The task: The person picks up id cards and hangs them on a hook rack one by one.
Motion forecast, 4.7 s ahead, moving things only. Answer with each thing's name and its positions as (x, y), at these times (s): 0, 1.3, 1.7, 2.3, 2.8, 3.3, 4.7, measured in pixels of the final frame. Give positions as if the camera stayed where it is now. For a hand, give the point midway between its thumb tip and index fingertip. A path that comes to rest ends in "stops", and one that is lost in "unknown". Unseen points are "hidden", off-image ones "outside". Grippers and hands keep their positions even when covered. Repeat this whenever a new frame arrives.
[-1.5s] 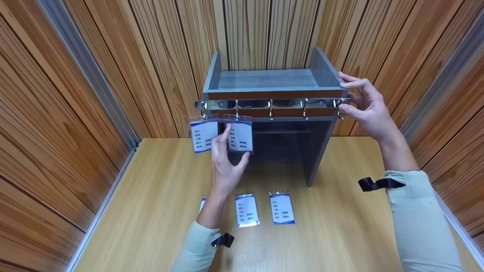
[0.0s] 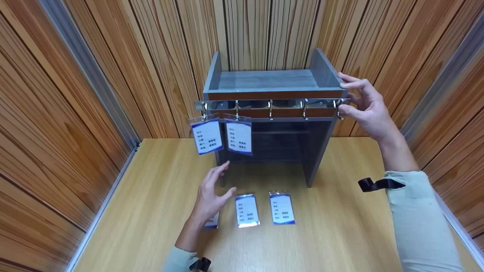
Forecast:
blue and white ID card in clear sleeve: (212, 217) (212, 217) (212, 217) (210, 212) (210, 212) (209, 211) (209, 204)
left hand: (236, 175) (212, 191) (215, 193) (216, 199) stops

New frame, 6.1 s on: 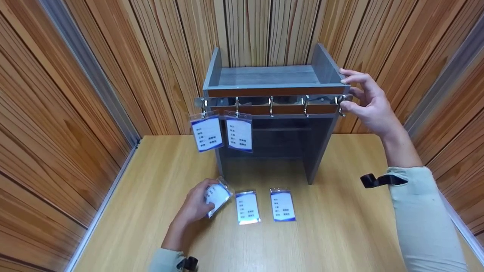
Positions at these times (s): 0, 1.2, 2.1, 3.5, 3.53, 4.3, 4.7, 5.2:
blue and white ID card in clear sleeve: (216, 197) (240, 190) (257, 179) (272, 152) (272, 152) (274, 138) stops
left hand: (221, 193) (242, 187) (257, 176) (271, 150) (271, 150) (272, 133) stops

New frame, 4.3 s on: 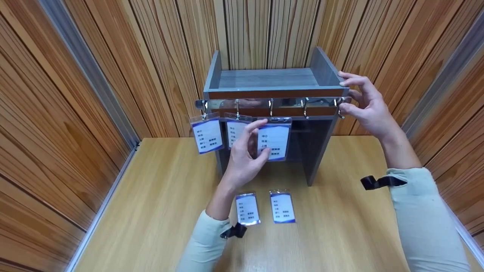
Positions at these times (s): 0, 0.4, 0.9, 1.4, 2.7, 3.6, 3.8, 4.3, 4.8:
left hand: (272, 135) (271, 134) (271, 132) (272, 131) (271, 127) (270, 131) (268, 134) (268, 140) (267, 144)

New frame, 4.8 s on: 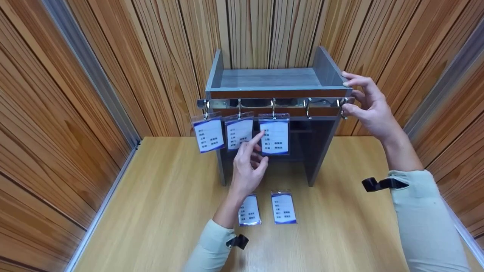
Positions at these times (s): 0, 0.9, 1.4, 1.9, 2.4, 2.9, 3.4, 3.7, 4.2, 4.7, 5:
left hand: (269, 145) (271, 160) (269, 172) (263, 177) (256, 180) (256, 189) (254, 196) (254, 200) (251, 203) (249, 206) (248, 206)

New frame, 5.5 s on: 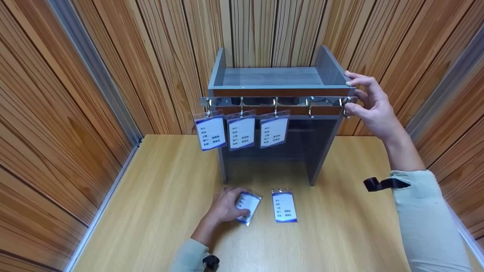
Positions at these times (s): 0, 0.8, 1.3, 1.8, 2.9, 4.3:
blue and white ID card in clear sleeve: (247, 207) (249, 206) (253, 201) (253, 200) (265, 193) (295, 180)
left hand: (253, 201) (257, 199) (260, 198) (261, 196) (271, 188) (293, 174)

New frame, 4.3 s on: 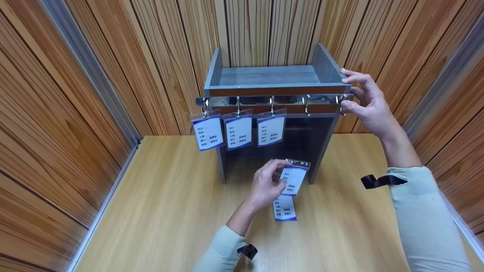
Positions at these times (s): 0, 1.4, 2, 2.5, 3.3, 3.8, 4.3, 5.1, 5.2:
blue and white ID card in clear sleeve: (293, 178) (313, 145) (311, 137) (309, 135) (307, 134) (307, 131) (306, 130) stops
left hand: (292, 173) (309, 141) (309, 131) (307, 128) (307, 126) (305, 128) (303, 128) (300, 142) (300, 142)

